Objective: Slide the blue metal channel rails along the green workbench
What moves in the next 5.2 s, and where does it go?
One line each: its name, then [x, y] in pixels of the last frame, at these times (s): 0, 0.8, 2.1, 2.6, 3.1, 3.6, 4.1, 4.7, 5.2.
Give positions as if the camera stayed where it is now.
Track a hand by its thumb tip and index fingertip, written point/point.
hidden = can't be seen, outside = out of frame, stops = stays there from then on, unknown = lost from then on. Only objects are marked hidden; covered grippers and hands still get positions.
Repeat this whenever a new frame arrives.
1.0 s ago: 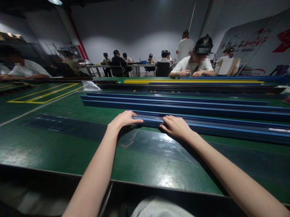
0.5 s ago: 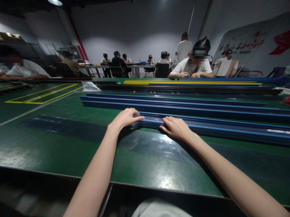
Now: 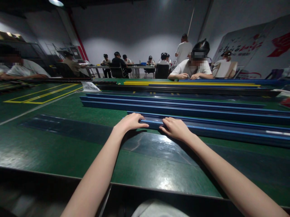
blue metal channel rail: [211, 128] [216, 129] [229, 131] [219, 128] [212, 126] [205, 125] [198, 123] [188, 122] [177, 119]
left hand: [148, 126]/[145, 122] [154, 128]/[153, 124] [192, 131]/[188, 128] [175, 126]/[173, 124] [166, 124]/[164, 122] [161, 123]/[161, 119] [162, 122]/[159, 119] [155, 119]/[155, 116] [162, 118]/[159, 117]
right hand: [160, 127]/[164, 126] [167, 129]/[167, 127] [206, 131]/[206, 132] [185, 125]/[185, 125] [184, 125]/[184, 124] [182, 124]/[186, 123] [185, 124]/[187, 122] [182, 121]/[186, 120] [183, 120]/[185, 119]

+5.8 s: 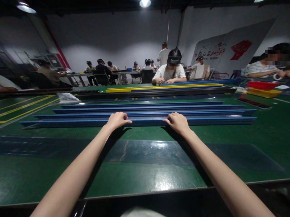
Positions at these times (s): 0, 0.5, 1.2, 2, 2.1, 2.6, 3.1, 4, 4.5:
blue metal channel rail: [146, 121] [143, 120] [143, 116] [143, 114] [143, 114] [142, 115] [145, 114] stops
blue metal channel rail: [154, 110] [154, 110] [154, 110] [154, 110] [154, 110] [154, 110] [152, 110] [152, 109] [148, 103]
left hand: [132, 121]/[127, 121] [134, 114]/[134, 113] [133, 112]/[133, 111] [132, 110]/[132, 110] [132, 110]/[132, 110] [135, 110]/[132, 112] [142, 103]/[143, 100] [146, 106]/[147, 99] [147, 101]/[147, 92]
right hand: [164, 120]/[169, 120] [164, 114]/[166, 111] [161, 111]/[165, 112] [160, 109]/[163, 110] [160, 109]/[163, 110] [161, 110]/[164, 112] [163, 101]/[164, 101] [159, 104]/[160, 98] [164, 98]/[165, 91]

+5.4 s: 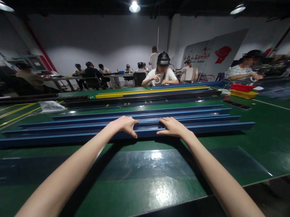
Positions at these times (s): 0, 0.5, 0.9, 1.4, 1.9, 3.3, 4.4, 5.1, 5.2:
blue metal channel rail: [140, 131] [138, 134] [137, 135] [134, 137] [133, 137] [120, 139] [117, 141] [113, 141] [113, 141]
left hand: [136, 139]/[138, 124] [136, 142]/[138, 127] [136, 143]/[138, 128] [129, 146]/[132, 129] [142, 144]/[141, 126] [144, 141]/[139, 127] [156, 142]/[152, 127] [150, 144]/[146, 127] [149, 144]/[146, 127]
right hand: [157, 134]/[158, 122] [157, 137]/[158, 125] [157, 138]/[158, 126] [150, 140]/[152, 128] [158, 139]/[159, 126] [169, 141]/[170, 126] [157, 143]/[162, 132] [161, 141]/[162, 129] [163, 141]/[165, 128]

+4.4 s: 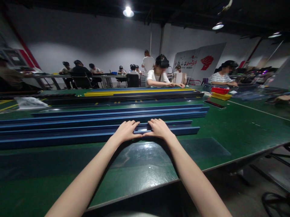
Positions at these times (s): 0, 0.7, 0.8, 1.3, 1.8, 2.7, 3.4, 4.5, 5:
blue metal channel rail: [104, 134] [100, 135] [99, 135] [98, 135] [93, 136] [90, 135] [85, 135] [77, 135] [74, 136]
left hand: [142, 136]/[140, 122] [136, 136]/[134, 122] [136, 136]/[134, 123] [136, 136]/[135, 122] [129, 136]/[128, 123] [134, 138]/[134, 122] [134, 139]/[135, 123] [132, 138]/[132, 122] [138, 137]/[136, 122]
right hand: [143, 135]/[149, 126] [147, 134]/[149, 123] [149, 133]/[151, 123] [150, 131]/[155, 124] [143, 133]/[150, 126] [150, 132]/[154, 124] [146, 133]/[149, 123] [146, 131]/[152, 124] [140, 133]/[148, 125]

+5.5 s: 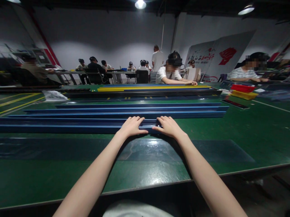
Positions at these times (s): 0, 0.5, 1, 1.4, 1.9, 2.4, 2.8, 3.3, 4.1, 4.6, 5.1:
clear plastic film strip: [132, 149] [132, 149] [132, 149] [132, 149] [129, 151] [129, 148] [129, 144] [131, 129] [129, 128] [129, 127] [129, 125]
left hand: [148, 133]/[145, 118] [148, 132]/[145, 119] [148, 132]/[146, 118] [149, 128]/[145, 131] [144, 147]/[144, 141] [144, 142]/[144, 142] [144, 136]/[145, 138] [146, 124]/[147, 122] [145, 122]/[146, 120] [148, 123]/[148, 121] [147, 124]/[147, 119]
right hand: [152, 128]/[156, 121] [152, 128]/[157, 121] [154, 129]/[156, 120] [161, 121]/[163, 122] [161, 122]/[164, 123] [161, 121]/[164, 123] [161, 121]/[163, 123] [163, 116]/[163, 113] [152, 126]/[151, 120] [156, 123]/[157, 120] [162, 122]/[165, 121]

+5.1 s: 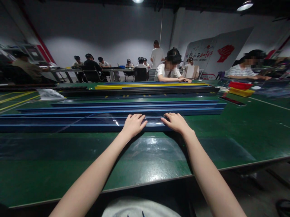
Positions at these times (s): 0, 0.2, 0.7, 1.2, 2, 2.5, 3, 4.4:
right hand: [162, 119]/[164, 118] [162, 119]/[164, 118] [152, 121]/[152, 118] [166, 117]/[167, 119] [160, 115]/[163, 120] [155, 119]/[156, 119] [161, 115]/[164, 119] [160, 115]/[162, 118]

